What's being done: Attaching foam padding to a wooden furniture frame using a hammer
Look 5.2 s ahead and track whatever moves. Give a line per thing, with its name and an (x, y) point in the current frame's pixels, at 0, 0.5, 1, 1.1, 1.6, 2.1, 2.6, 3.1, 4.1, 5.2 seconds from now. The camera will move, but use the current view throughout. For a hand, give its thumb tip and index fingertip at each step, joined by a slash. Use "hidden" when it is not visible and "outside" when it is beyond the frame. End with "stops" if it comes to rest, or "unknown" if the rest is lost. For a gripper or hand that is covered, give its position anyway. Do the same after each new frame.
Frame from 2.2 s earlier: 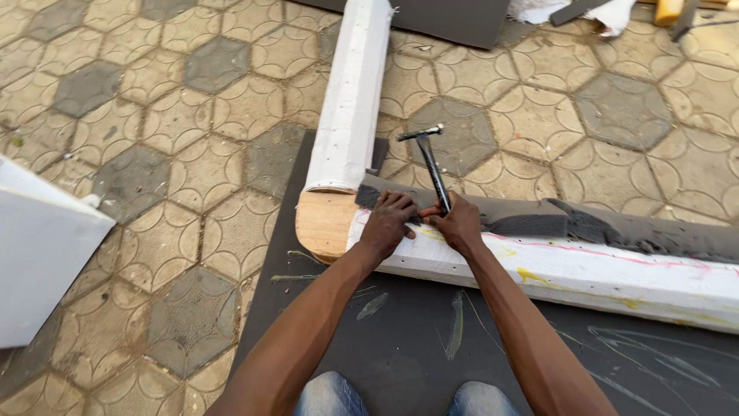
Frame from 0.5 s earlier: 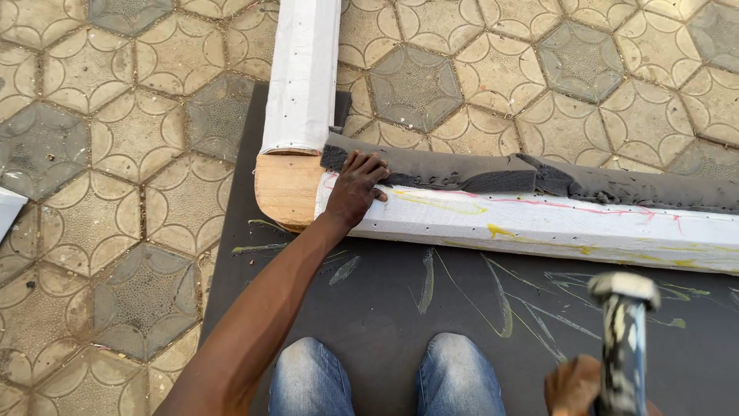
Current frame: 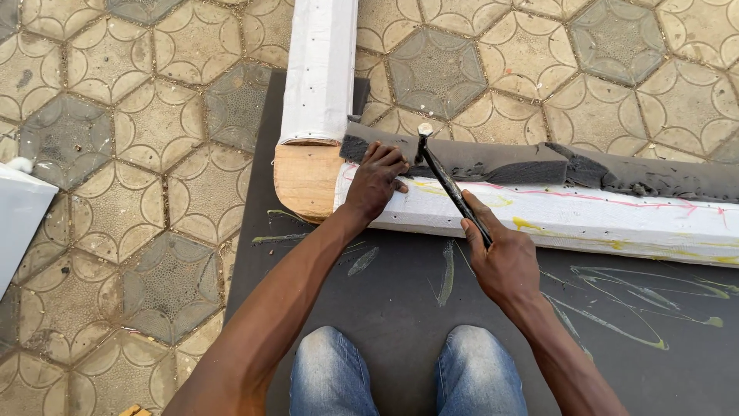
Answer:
black-handled metal hammer: (448, 183) (447, 176) (446, 188) (489, 129) (489, 207) (636, 330) (470, 171) (489, 173) (461, 192) (448, 178)
right hand: (467, 220)/(464, 191) (467, 215)/(463, 187) (471, 216)/(467, 186) (509, 199)/(520, 161) (526, 270)/(506, 229) (602, 382)/(597, 368) (482, 222)/(485, 192) (485, 225)/(490, 202) (478, 240)/(480, 210) (467, 219)/(471, 192)

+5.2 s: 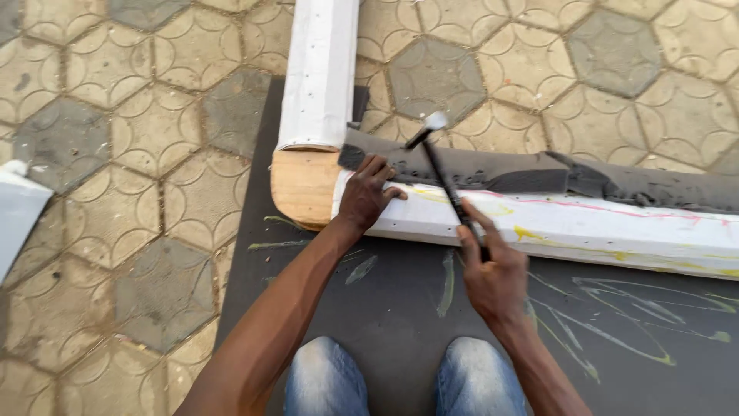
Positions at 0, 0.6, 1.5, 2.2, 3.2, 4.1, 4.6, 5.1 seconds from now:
black-handled metal hammer: (446, 183) (427, 99) (377, 102) (378, 93) (380, 96) (501, 325) (530, 341) (491, 239)
left hand: (407, 192)/(394, 174) (407, 193)/(391, 176) (367, 194)/(371, 144) (372, 188)/(369, 158) (372, 190)/(375, 149) (363, 185)/(371, 151) (365, 189)/(386, 157) (365, 181)/(381, 161)
right hand: (466, 224)/(469, 197) (423, 142)/(426, 160) (372, 147)/(390, 143) (370, 147)/(392, 137) (374, 142)/(393, 137) (546, 379)/(502, 382) (561, 396)/(533, 387) (517, 322)/(494, 280)

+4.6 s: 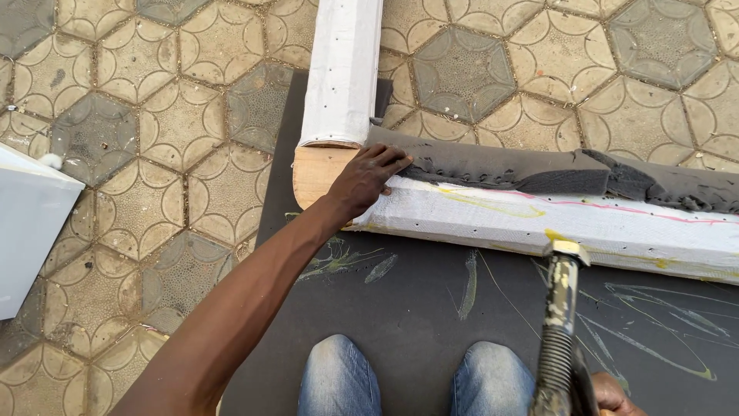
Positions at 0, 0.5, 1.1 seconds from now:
black-handled metal hammer: (563, 352) (531, 245) (469, 160)
right hand: (598, 413)/(567, 402) (560, 337)/(533, 290) (487, 222)/(492, 189)

